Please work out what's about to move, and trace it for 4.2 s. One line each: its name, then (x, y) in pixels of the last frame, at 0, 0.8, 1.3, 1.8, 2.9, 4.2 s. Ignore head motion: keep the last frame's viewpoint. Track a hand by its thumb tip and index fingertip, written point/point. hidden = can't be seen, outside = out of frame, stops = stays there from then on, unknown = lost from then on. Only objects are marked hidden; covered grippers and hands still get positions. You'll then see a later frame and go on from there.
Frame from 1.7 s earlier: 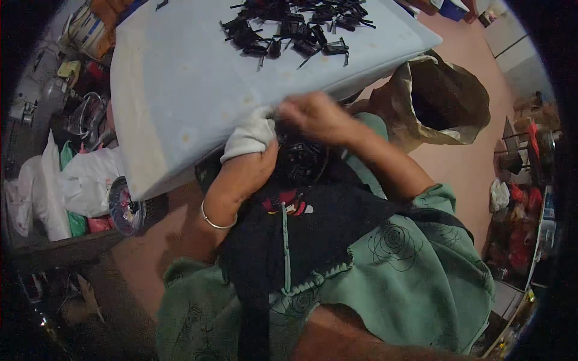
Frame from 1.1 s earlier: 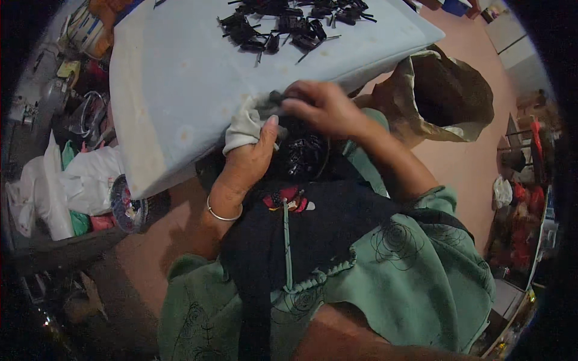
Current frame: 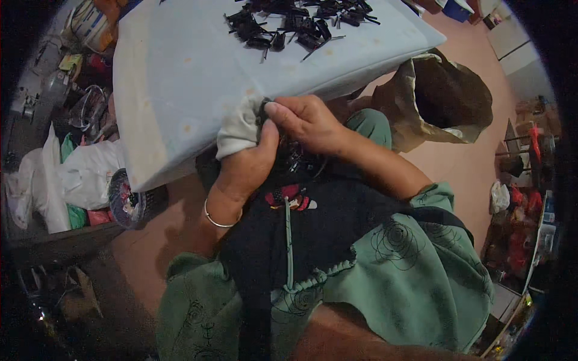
white cloth: (238, 130) (241, 121) (252, 127) (242, 122) (239, 114) (244, 130)
black plastic part with stems: hidden hidden hidden (275, 49) (278, 102) hidden
black plastic part with stems: hidden hidden hidden (292, 45) (266, 89) (266, 89)
left hand: (269, 119)/(266, 108) (262, 118)/(264, 101) (275, 127)/(274, 109) (270, 115)/(262, 97) (265, 106)/(262, 101) (265, 120)/(266, 109)
right hand: (269, 109)/(279, 120) (270, 118)/(279, 125) (278, 113)/(280, 120) (303, 58)/(307, 52) (288, 128)/(290, 118) (265, 111)/(267, 126)

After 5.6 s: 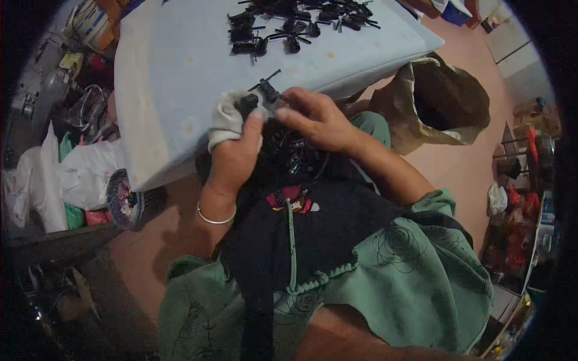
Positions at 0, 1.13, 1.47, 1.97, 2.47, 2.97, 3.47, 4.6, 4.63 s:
white cloth: (227, 120) (245, 127) (223, 124) (233, 118) (236, 127) (229, 117) (241, 122) (252, 139) (253, 139)
black plastic part with stems: (269, 91) (269, 91) (272, 83) (262, 109) (262, 109) (247, 103) (260, 110) hidden hidden
left hand: (258, 111)/(254, 99) (265, 125)/(263, 106) (246, 112)/(244, 102) (257, 111)/(263, 106) (264, 120)/(262, 108) (257, 109)/(252, 98) (263, 119)/(264, 100) (276, 138)/(277, 127) (276, 138)/(278, 128)
right hand: (281, 111)/(281, 113) (267, 120)/(270, 128) (277, 100)/(284, 85) (276, 123)/(276, 102) (268, 115)/(275, 123) (276, 115)/(275, 113) (273, 112)/(279, 117) (362, 11)/(365, 14) (356, 11)/(358, 15)

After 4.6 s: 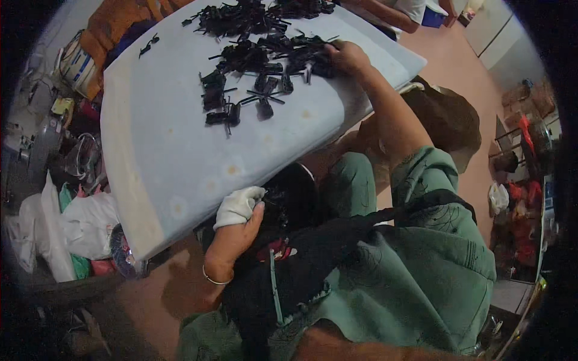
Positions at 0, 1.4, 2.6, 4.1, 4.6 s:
white cloth: (238, 207) (251, 186) (222, 200) (226, 196) (225, 202)
black plastic part with stems: hidden (249, 151) (243, 179) (242, 186) hidden
pile of black plastic parts: (287, 56) (243, 86) stops
left hand: (260, 204)/(261, 192) (242, 166)/(260, 160) (248, 191)/(241, 177) (248, 193)/(247, 179) (251, 191)/(244, 173)
right hand: (329, 46)/(333, 48) (273, 167)/(269, 152) (248, 189)/(258, 191) (251, 191)/(259, 190) (257, 137)/(273, 123)

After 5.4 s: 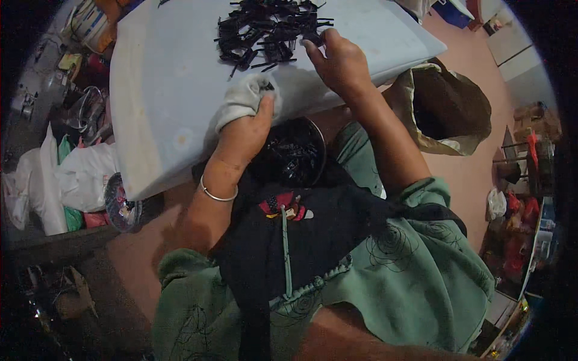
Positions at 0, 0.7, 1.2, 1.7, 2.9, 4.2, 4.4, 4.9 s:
white cloth: (243, 99) (232, 128) (233, 138) (222, 127) (217, 134) (228, 133) (226, 130) (224, 122)
black plastic part with stems: (267, 88) (264, 112) (260, 117) (240, 110) hidden hidden hidden hidden
black plastic part with stems: (275, 76) (275, 76) (275, 76) (275, 76) (259, 79) (255, 115) (253, 112) (248, 107)
left hand: (268, 95)/(265, 85) (262, 117)/(263, 108) (266, 130)/(259, 114) (245, 117)/(244, 105) (244, 121)/(245, 107) (260, 129)/(257, 115) (255, 125)/(250, 110) (258, 117)/(254, 105)
right hand: (304, 45)/(323, 45) (268, 144)/(276, 132) (265, 122)/(271, 128) (273, 128)/(274, 119) (259, 91)/(278, 77) (263, 118)/(272, 117) (265, 122)/(274, 125) (258, 110)/(262, 125)

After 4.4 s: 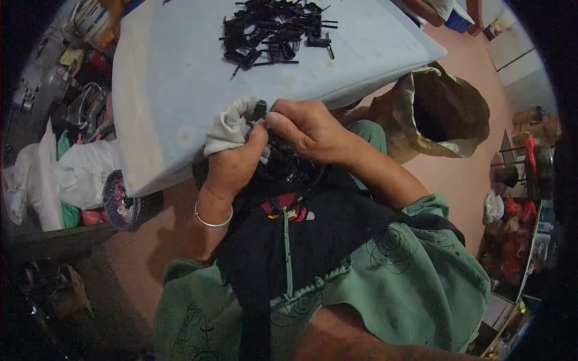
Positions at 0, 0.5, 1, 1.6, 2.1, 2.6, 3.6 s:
white cloth: (230, 127) (229, 119) (235, 120) (243, 128) (246, 138) (238, 135) (235, 134)
black plastic part with stems: hidden hidden hidden hidden hidden (263, 90) (246, 109)
left hand: (260, 123)/(255, 108) (263, 115)/(259, 103) (254, 115)/(261, 98) (265, 127)/(260, 105) (274, 142)/(274, 124) (263, 132)/(262, 120) (235, 111)/(241, 103)
right hand: (270, 120)/(279, 124) (263, 108)/(266, 123) (273, 119)/(274, 118) (265, 120)/(270, 129) (284, 39)/(298, 36) (287, 87)/(290, 75) (277, 127)/(276, 117)

